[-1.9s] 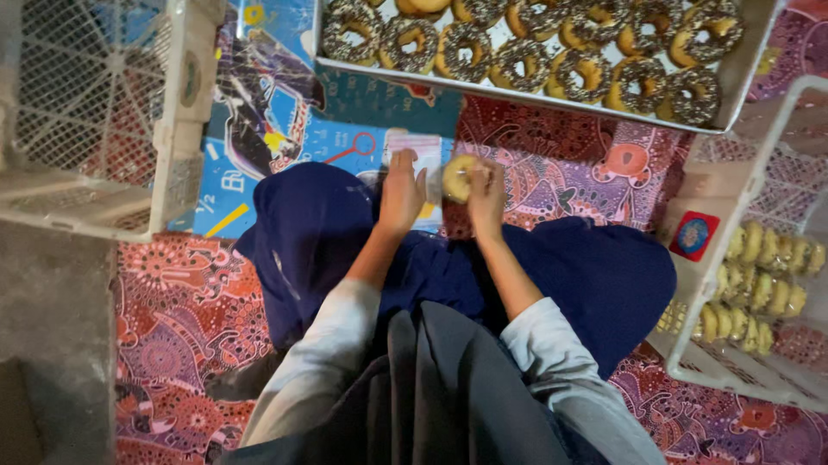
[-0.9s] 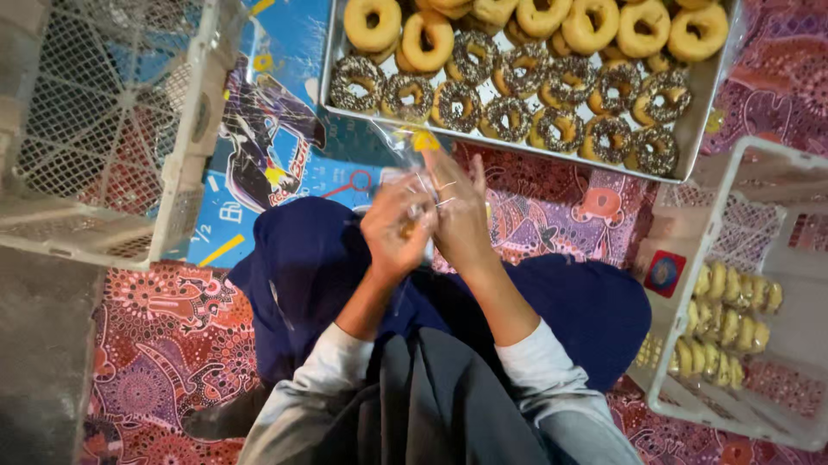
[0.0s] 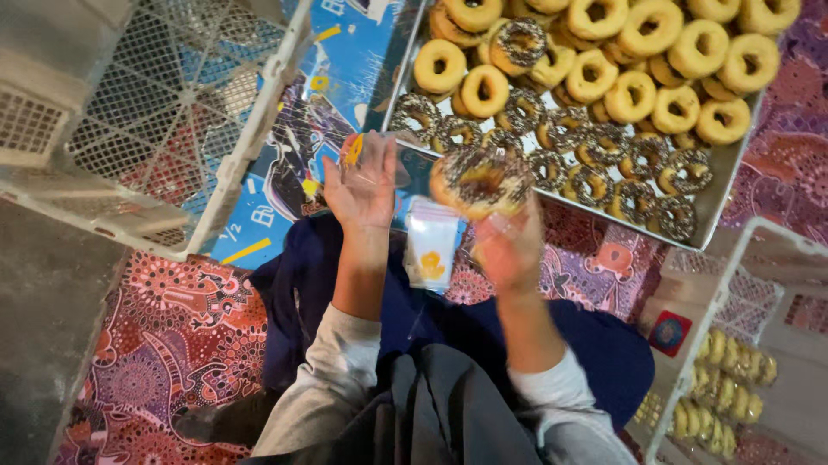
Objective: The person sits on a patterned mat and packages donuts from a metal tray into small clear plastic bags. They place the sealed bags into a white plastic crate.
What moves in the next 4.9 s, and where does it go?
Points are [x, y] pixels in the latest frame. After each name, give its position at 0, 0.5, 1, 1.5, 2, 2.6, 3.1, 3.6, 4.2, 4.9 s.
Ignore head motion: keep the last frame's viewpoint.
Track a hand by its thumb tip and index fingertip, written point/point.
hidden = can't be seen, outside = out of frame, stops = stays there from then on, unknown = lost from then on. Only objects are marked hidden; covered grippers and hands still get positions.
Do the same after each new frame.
donut in a clear bag: [497, 256] [497, 256] [497, 256] [497, 256] [497, 256] [497, 256] [497, 256] [512, 230] [748, 291] hidden
chocolate sprinkle donut: [480, 181] [424, 193] [363, 313] [368, 306] [371, 301] [368, 272] [409, 258] [505, 224] [745, 285] hidden
clear bag with yellow logo: [365, 158] [422, 195] [363, 306] [368, 302] [371, 295] [367, 272] [409, 258] [506, 224] [750, 284] hidden
left hand: [323, 157]/[352, 140] [407, 220]/[407, 186] [338, 285]/[349, 279] [361, 293]/[364, 285] [326, 286]/[319, 271] [334, 287]/[336, 294] [394, 282]/[392, 282] [501, 226]/[488, 217] [490, 229]/[489, 212] [460, 229]/[467, 225]
right hand: [493, 209]/[503, 151] [421, 228]/[450, 181] [368, 298]/[366, 288] [372, 283]/[360, 260] [374, 296]/[364, 278] [389, 270]/[400, 281] [420, 256]/[419, 250] [504, 230]/[513, 234] [738, 290]/[734, 294] [587, 263]/[589, 241]

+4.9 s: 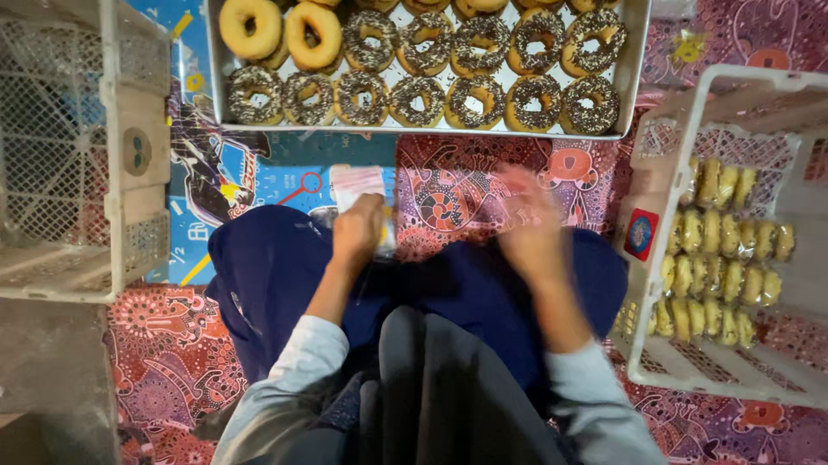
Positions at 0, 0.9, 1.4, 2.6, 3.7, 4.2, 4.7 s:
chocolate sprinkle donut: hidden [333, 10] [333, 10] [265, 243] [251, 329] [286, 313] [276, 299]
clear bag with yellow logo: [365, 211] [280, 240] [213, 243] [252, 241] [256, 316] [288, 304] [280, 296]
left hand: [378, 212]/[384, 206] [290, 235]/[262, 210] [178, 246]/[198, 231] [310, 302]/[254, 266] [236, 314]/[238, 301] [247, 301]/[268, 292] [255, 311]/[257, 316]
right hand: [512, 214]/[510, 189] [324, 269]/[316, 250] [310, 161]/[323, 119] [289, 272]/[286, 218] [325, 255]/[321, 240] [302, 279]/[293, 272] [306, 284]/[314, 286]

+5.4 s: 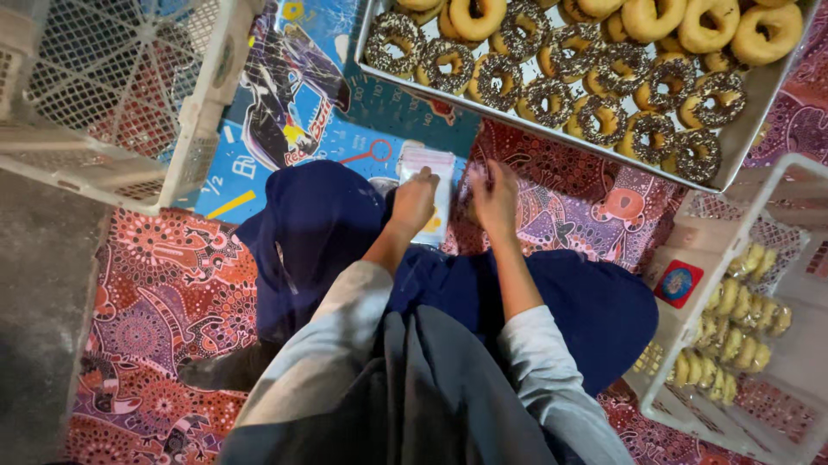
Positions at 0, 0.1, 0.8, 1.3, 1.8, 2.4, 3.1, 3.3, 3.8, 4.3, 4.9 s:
chocolate sprinkle donut: [476, 196] [477, 198] [480, 210] [483, 220] [483, 220] [483, 220] [483, 220] [483, 220] [483, 220] [483, 220] hidden
clear bag with yellow logo: [476, 196] [477, 198] [480, 210] [483, 220] [483, 220] [483, 220] [483, 220] [483, 220] [483, 220] [483, 220] hidden
chocolate sprinkle donut: [477, 13] [477, 13] [477, 13] [486, 5] [385, 161] [357, 194] [338, 239] [333, 252] [352, 243] [392, 218] [433, 221]
clear bag with yellow logo: [424, 191] [434, 185] [409, 152] [324, 130] [337, 136] [355, 197] [334, 247] [327, 245] [350, 240] [391, 217] [434, 220]
left hand: [427, 199]/[434, 186] [444, 197]/[441, 181] [402, 191]/[380, 157] [289, 114]/[310, 114] [296, 132]/[328, 111] [388, 233]/[385, 217] [344, 239]/[343, 227] [312, 231]/[313, 218] [330, 228]/[335, 222] [375, 241]/[371, 239] [435, 192]/[435, 172]
right hand: [476, 176]/[490, 165] [451, 183]/[452, 177] [424, 187]/[430, 153] [461, 15]/outside [383, 196]/[408, 146] [402, 212]/[392, 180] [350, 218]/[341, 198] [397, 217]/[394, 200] [370, 215]/[354, 212] [411, 220]/[424, 204] [444, 175]/[453, 162]

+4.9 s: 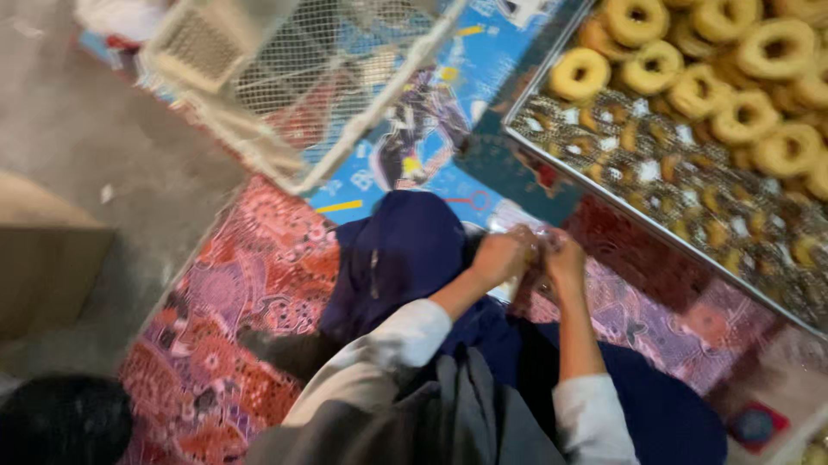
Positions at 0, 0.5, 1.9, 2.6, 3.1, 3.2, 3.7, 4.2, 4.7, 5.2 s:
chocolate sprinkle donut: [522, 274] [572, 286] stops
clear bag with yellow logo: [522, 272] [571, 286] stops
chocolate sprinkle donut: [578, 74] [578, 74] [560, 85] [496, 177] [492, 205] [473, 212] [430, 262] [436, 249] [433, 275] [454, 260]
clear bag with yellow logo: [520, 243] [520, 214] [440, 128] [493, 163] [490, 202] [471, 211] [435, 253] [437, 238] [436, 265] [456, 259]
left hand: [529, 251]/[535, 233] [507, 227]/[513, 217] [437, 151]/[451, 146] [511, 196]/[500, 174] [504, 278]/[501, 243] [482, 256]/[482, 242] [422, 243]/[429, 235] [420, 239]/[427, 230] [399, 251]/[408, 251] [431, 268]/[430, 272]
right hand: [540, 239]/[551, 230] [517, 233]/[521, 208] [549, 117]/[592, 54] [504, 205]/[527, 168] [500, 235]/[513, 196] [493, 235]/[498, 204] [441, 258]/[442, 245] [466, 268]/[465, 239] [448, 251]/[445, 251] [468, 277]/[468, 275]

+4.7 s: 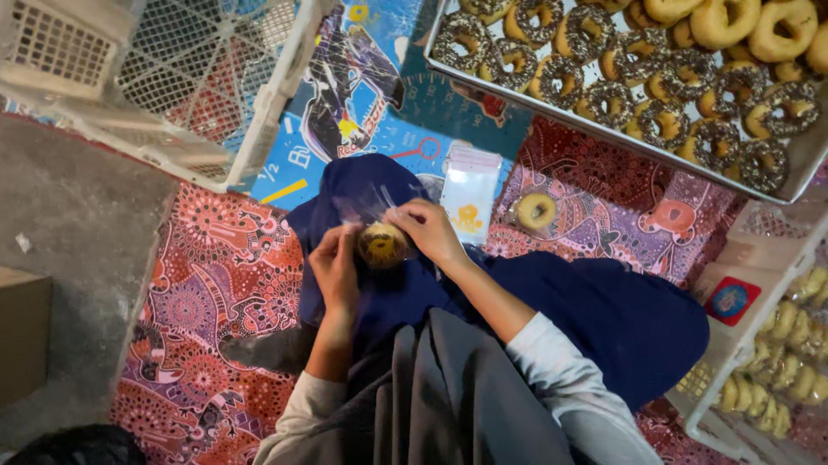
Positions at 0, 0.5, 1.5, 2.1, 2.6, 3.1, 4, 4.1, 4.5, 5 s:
chocolate sprinkle donut: [536, 212] [536, 212] [798, 196] hidden hidden hidden hidden hidden hidden hidden
clear bag with yellow logo: [536, 212] [536, 212] [794, 196] hidden hidden hidden hidden hidden hidden hidden
chocolate sprinkle donut: [382, 245] [394, 224] [757, 196] hidden hidden hidden hidden hidden hidden hidden
clear bag with yellow logo: [382, 235] [394, 223] [757, 196] hidden hidden hidden hidden hidden hidden hidden
chocolate sprinkle donut: hidden hidden hidden hidden hidden hidden outside outside [480, 169] [504, 308]
clear bag with yellow logo: [468, 195] [468, 195] [468, 195] [456, 160] [523, 177] [506, 165] [375, 115] [366, 116] [428, 126] [479, 174]
left hand: [343, 228]/[353, 226] [381, 237]/[382, 241] [519, 138]/[513, 136] [450, 161]/[453, 149] [511, 176]/[517, 166] [498, 150]/[498, 137] [351, 95]/[362, 91] [334, 99]/[357, 95] [377, 108]/[406, 99] [430, 118]/[454, 105]
right hand: [394, 214]/[391, 214] [424, 233]/[425, 230] [763, 208]/[754, 188] [802, 286]/[823, 285] [526, 163]/[526, 147] [523, 178]/[519, 157] outside outside [464, 184]/[501, 138] [498, 304]/[494, 244]

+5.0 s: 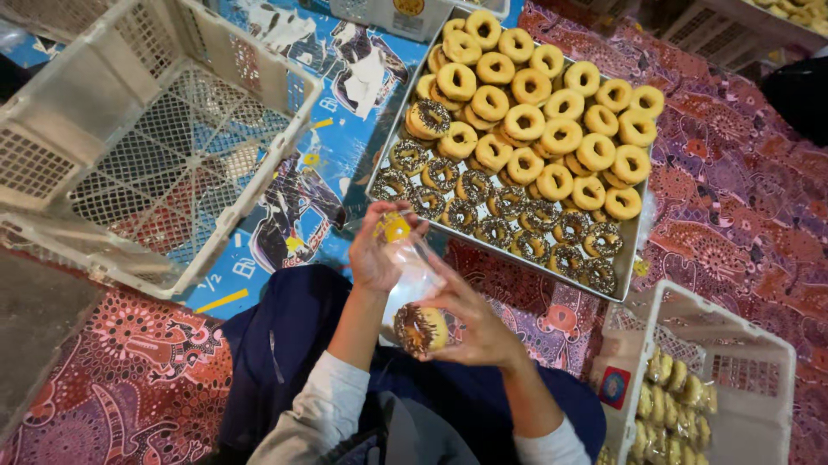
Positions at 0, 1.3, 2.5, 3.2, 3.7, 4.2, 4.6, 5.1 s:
chocolate sprinkle donut: [420, 329] [471, 295] [393, 283] hidden hidden hidden [354, 307] [344, 334]
clear bag with yellow logo: [404, 245] [454, 261] [394, 282] [329, 311] [359, 301] [384, 292] [359, 300] [347, 322]
left hand: [371, 214]/[388, 207] [414, 220]/[432, 215] [393, 299]/[387, 280] [326, 314]/[327, 302] [350, 295]/[354, 291] [377, 314]/[380, 303] [349, 299]/[334, 277] [322, 309]/[326, 307]
right hand: [422, 356]/[417, 303] [458, 318]/[492, 281] [406, 290]/[403, 273] [339, 307]/[325, 287] [413, 279]/[412, 261] [422, 264]/[422, 250] [356, 324]/[354, 310] [360, 308]/[353, 308]

